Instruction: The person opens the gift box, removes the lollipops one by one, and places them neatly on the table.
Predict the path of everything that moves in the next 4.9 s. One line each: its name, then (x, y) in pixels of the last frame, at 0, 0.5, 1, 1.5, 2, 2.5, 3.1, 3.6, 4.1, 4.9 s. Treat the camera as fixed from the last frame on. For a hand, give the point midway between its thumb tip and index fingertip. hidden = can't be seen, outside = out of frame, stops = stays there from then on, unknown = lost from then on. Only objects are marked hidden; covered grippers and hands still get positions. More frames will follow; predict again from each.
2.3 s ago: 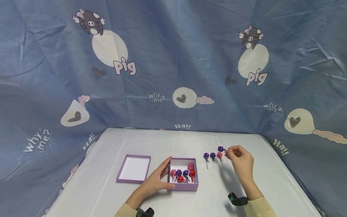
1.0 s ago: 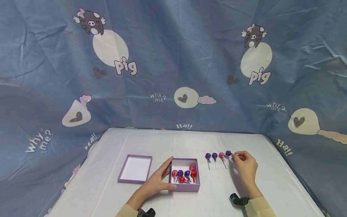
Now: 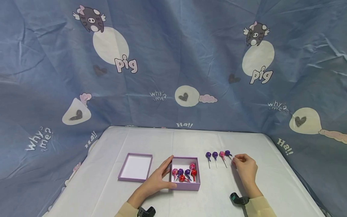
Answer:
right hand: (232, 158) (233, 161) (231, 163) (230, 163) (229, 162) (229, 162) (228, 162) (229, 160) (231, 155) (219, 148)

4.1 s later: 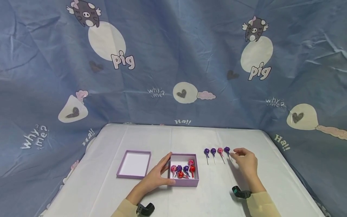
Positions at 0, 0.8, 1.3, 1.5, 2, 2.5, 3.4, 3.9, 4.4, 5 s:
right hand: (229, 152) (217, 145) (206, 145) (201, 148) (191, 154) (185, 160) (184, 169) (183, 170) (182, 168) (184, 160)

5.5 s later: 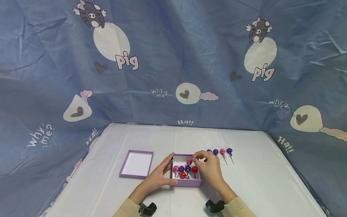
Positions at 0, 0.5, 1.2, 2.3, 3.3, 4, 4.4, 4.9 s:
pink lollipop: (189, 162) (190, 161) (194, 157) (216, 143) (230, 139) (236, 141) (237, 141) (236, 146)
right hand: (189, 158) (191, 157) (196, 152) (221, 138) (237, 136) (241, 138) (242, 139) (241, 143)

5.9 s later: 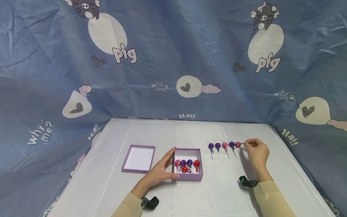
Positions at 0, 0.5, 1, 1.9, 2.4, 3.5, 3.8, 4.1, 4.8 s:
right hand: (243, 142) (244, 144) (241, 146) (240, 147) (239, 150) (238, 150) (239, 150) (239, 149) (242, 146)

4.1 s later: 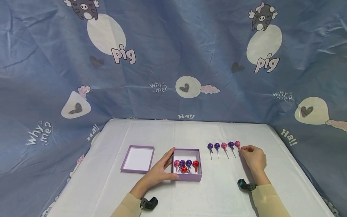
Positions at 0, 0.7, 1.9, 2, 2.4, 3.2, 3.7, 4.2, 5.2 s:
right hand: (238, 149) (241, 146) (230, 144) (227, 144) (217, 146) (201, 152) (191, 157) (187, 163) (183, 166)

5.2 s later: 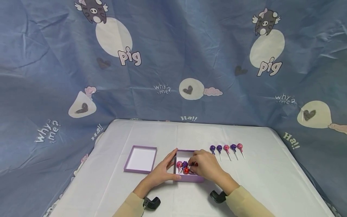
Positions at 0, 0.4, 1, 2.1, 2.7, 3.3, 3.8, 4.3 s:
purple lollipop: hidden hidden (191, 162) (196, 154) (205, 149) (212, 153) (215, 157) (215, 162)
right hand: (186, 167) (185, 164) (186, 160) (194, 152) (203, 147) (210, 151) (212, 155) (212, 160)

